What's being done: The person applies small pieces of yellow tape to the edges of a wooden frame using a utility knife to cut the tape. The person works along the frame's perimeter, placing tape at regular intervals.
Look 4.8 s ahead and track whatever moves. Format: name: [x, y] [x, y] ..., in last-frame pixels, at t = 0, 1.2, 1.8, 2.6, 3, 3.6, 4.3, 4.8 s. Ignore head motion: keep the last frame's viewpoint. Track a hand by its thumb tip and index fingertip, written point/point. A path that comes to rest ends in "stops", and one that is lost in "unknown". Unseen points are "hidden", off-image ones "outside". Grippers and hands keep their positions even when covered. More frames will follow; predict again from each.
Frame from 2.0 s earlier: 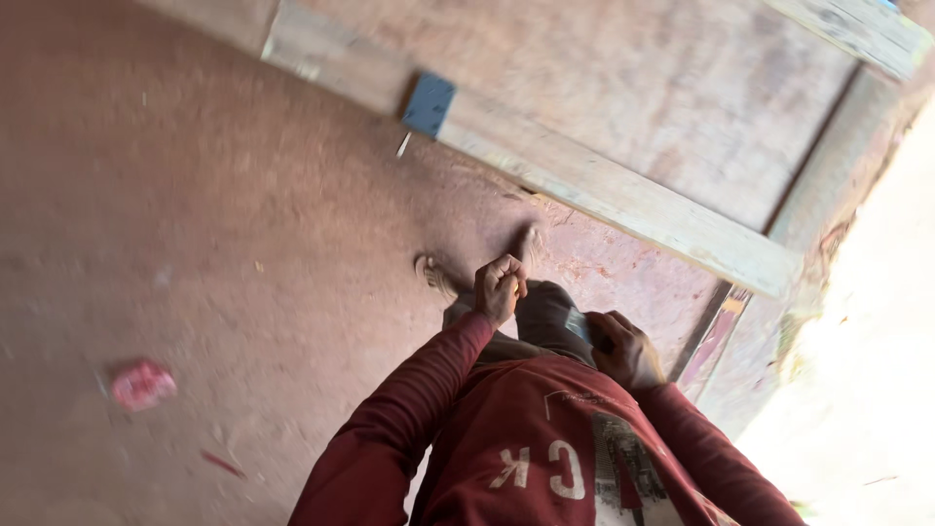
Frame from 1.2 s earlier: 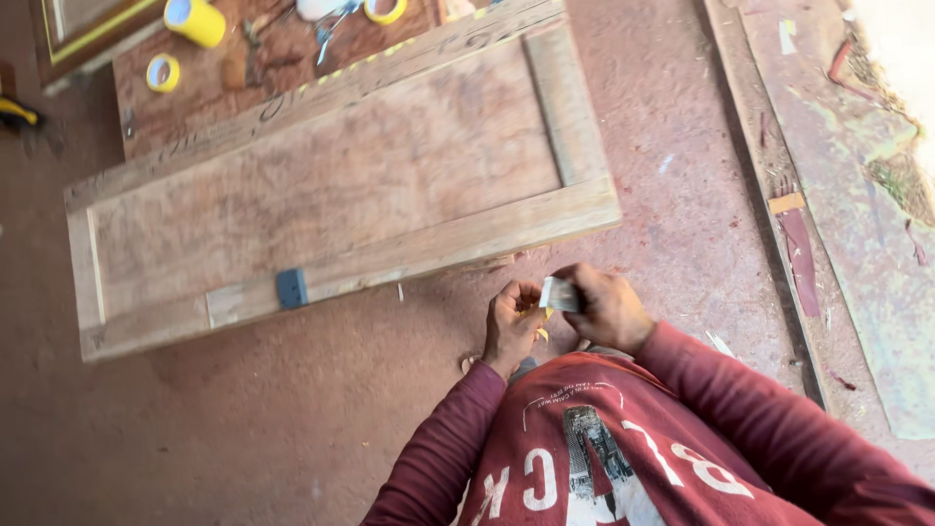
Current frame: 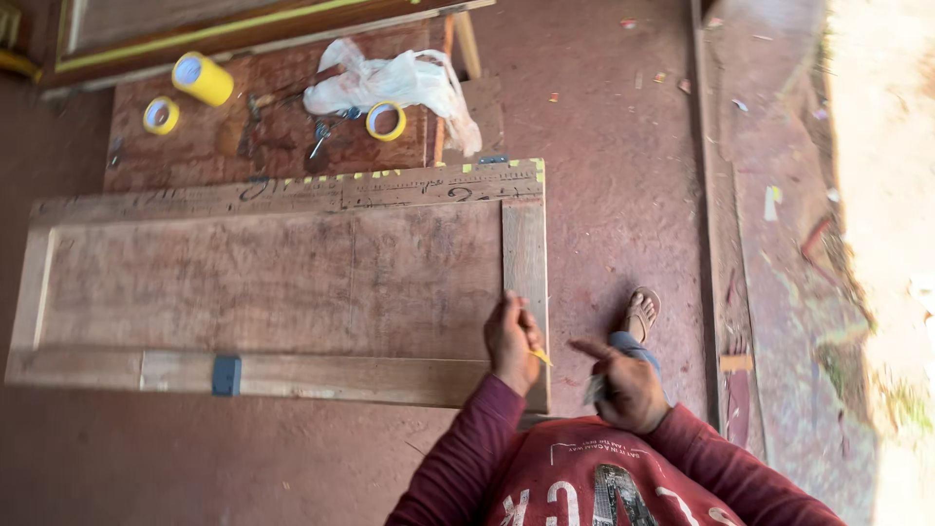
flat metal blade: [596, 389] [638, 142] [499, 128] [411, 116] [399, 116] [439, 171] [436, 146] [487, 159]
bunch of yellow tape scraps: [539, 354] hidden hidden hidden hidden [477, 150] [507, 163] hidden
left hand: [512, 296]/[525, 307] [557, 173]/[559, 171] [534, 209]/[518, 207] [442, 155]/[439, 162] [486, 123]/[490, 127] [470, 141]/[478, 161] [497, 136]/[504, 140] [531, 118]/[541, 120]
right hand: [601, 387]/[600, 375] [649, 140]/[645, 139] [513, 108]/[482, 123] [426, 94]/[397, 120] [403, 95]/[386, 123] [408, 163]/[432, 179] [425, 132]/[428, 156] [455, 161]/[486, 168]

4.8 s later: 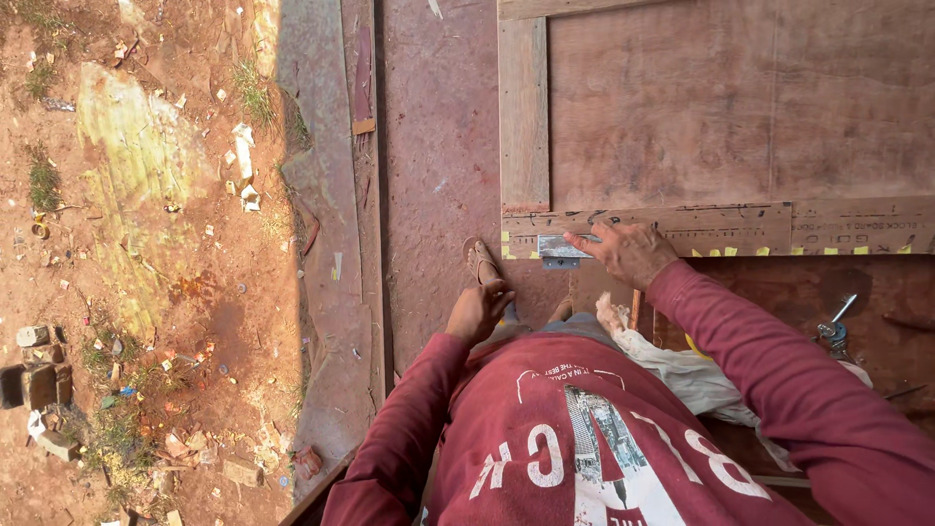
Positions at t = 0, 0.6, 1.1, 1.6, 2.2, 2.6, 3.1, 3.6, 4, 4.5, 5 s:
flat metal blade: [565, 245] [603, 221] [608, 248] [609, 259] [612, 264] [608, 261] [560, 255] [529, 246] [561, 231] [559, 246] [559, 237]
left hand: [514, 294]/[505, 296] [529, 257]/[527, 257] [538, 255]/[532, 247] [533, 256]/[527, 259] [540, 280]/[531, 264] [528, 278]/[538, 265] [497, 273]/[485, 279] [484, 262]/[488, 260] [508, 251]/[502, 254] [496, 252]/[489, 260] [511, 240]/[501, 238]
right hand: [608, 243]/[566, 235] [642, 240]/[608, 209] [635, 267]/[616, 234] [633, 276]/[616, 244] [634, 279]/[621, 244] [631, 282]/[614, 245] [605, 265]/[565, 241] [566, 246]/[525, 236] [604, 249]/[568, 219] [587, 260]/[563, 232] [594, 257]/[564, 223]

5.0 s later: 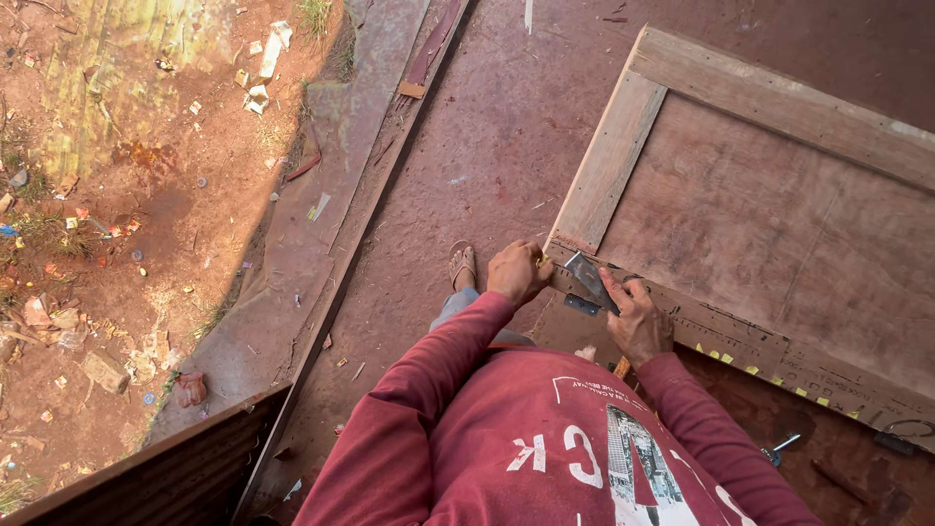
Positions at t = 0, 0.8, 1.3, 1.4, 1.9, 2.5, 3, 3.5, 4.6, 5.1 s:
flat metal blade: [592, 281] [587, 292] [569, 273] [571, 278] [570, 283] [622, 326] [620, 333] [661, 345] [806, 417] [723, 441]
bunch of yellow tape scraps: [544, 260] [527, 271] hidden hidden hidden hidden [528, 288] hidden hidden hidden
left hand: [549, 264]/[537, 258] [518, 267]/[505, 269] [491, 277]/[490, 289] [502, 273]/[493, 286] [520, 270]/[526, 264] [538, 287]/[541, 282] [519, 297]/[514, 293] [496, 293]/[491, 279] [686, 351]/[692, 342] [665, 408]/[675, 393]
right hand: [614, 312]/[604, 271] [609, 320]/[594, 283] [614, 274]/[575, 266] [617, 276]/[578, 266] [608, 280]/[570, 272] [636, 341]/[628, 311] [626, 355]/[629, 319] [668, 366]/[679, 335] [813, 428]/[827, 422] [720, 462]/[747, 456]

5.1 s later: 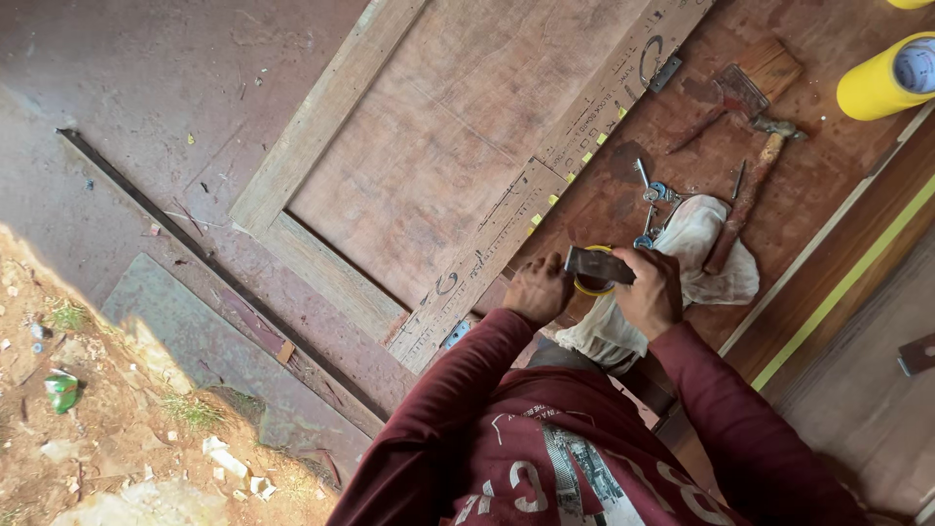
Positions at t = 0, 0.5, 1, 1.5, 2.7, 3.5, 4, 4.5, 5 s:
flat metal blade: [599, 266] [610, 286] [565, 213] [566, 179] [612, 208] [637, 231] [639, 234] [647, 230] [644, 227]
bunch of yellow tape scraps: hidden hidden hidden hidden hidden hidden hidden [564, 193] [546, 196]
left hand: [573, 287]/[564, 269] [556, 274]/[555, 244] [522, 252]/[515, 253] [519, 230]/[509, 207] [540, 219]/[537, 191] [553, 224]/[555, 221] [553, 173]/[544, 155] [560, 206]/[559, 203] [547, 215]/[550, 212]
right hand: [620, 274]/[617, 251] [617, 306]/[617, 283] [594, 197]/[581, 187] [592, 151]/[576, 154] [632, 213]/[631, 198] [647, 245]/[650, 223] [648, 248]/[650, 228] [655, 242]/[660, 223] [653, 242]/[657, 222]

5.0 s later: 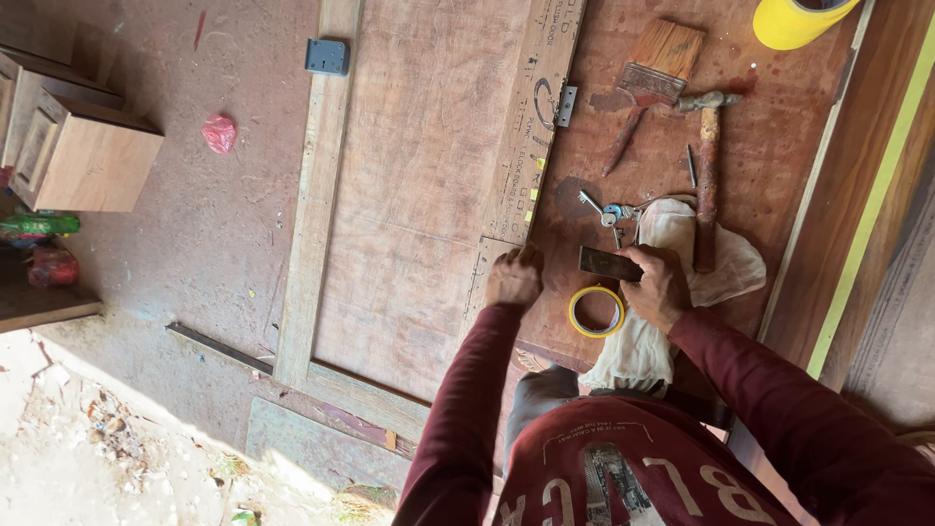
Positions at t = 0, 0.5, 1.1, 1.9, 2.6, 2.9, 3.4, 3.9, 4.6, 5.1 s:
flat metal blade: [611, 264] [614, 261] [618, 266] [631, 270] [614, 295] stops
bunch of yellow tape scraps: [523, 251] [527, 253] [532, 255] [557, 209] [571, 231] [577, 241] [587, 256] [538, 146] hidden hidden
left hand: [531, 269]/[535, 262] [512, 266]/[513, 259] [528, 283]/[528, 263] [564, 215]/[558, 223] [548, 170]/[544, 178] [552, 184]/[548, 184] [605, 242]/[595, 234] [549, 139]/[543, 142] [545, 145]/[546, 135] [616, 109]/[623, 104]
right hand: [625, 276]/[622, 255] [627, 269]/[624, 248] [629, 271]/[625, 247] [642, 279]/[638, 259] [640, 301]/[633, 284] [637, 301]/[631, 281] [639, 298]/[632, 277] [636, 299]/[633, 281] [631, 306]/[636, 291] [631, 301]/[638, 290]

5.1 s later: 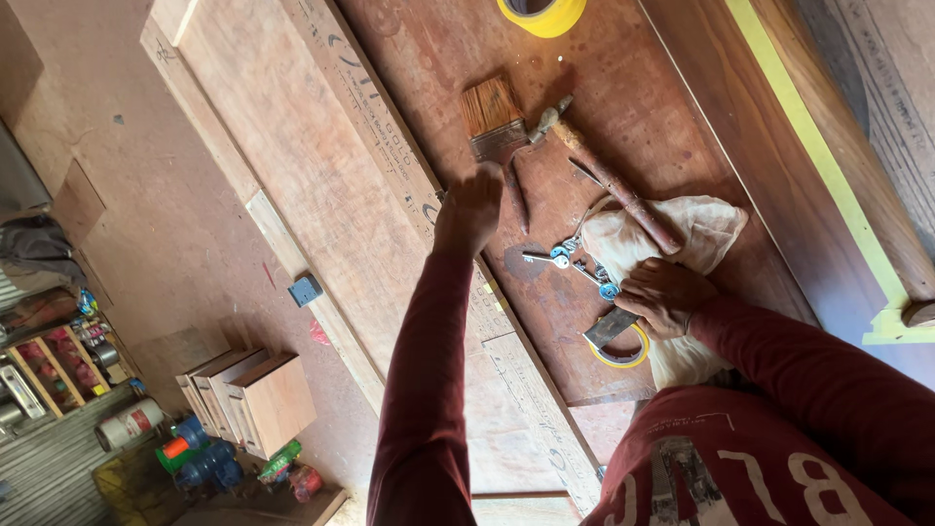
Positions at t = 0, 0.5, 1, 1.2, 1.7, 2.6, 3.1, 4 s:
bunch of yellow tape scraps: hidden hidden [484, 291] [489, 294] [495, 292] [498, 316] [498, 312] [499, 307]
left hand: [490, 185]/[491, 178] [458, 245]/[459, 270] [479, 291]/[479, 283] [485, 291]/[483, 284] [486, 288]/[489, 284] [491, 313]/[487, 301] [501, 308]/[508, 303] [496, 306]/[499, 297]

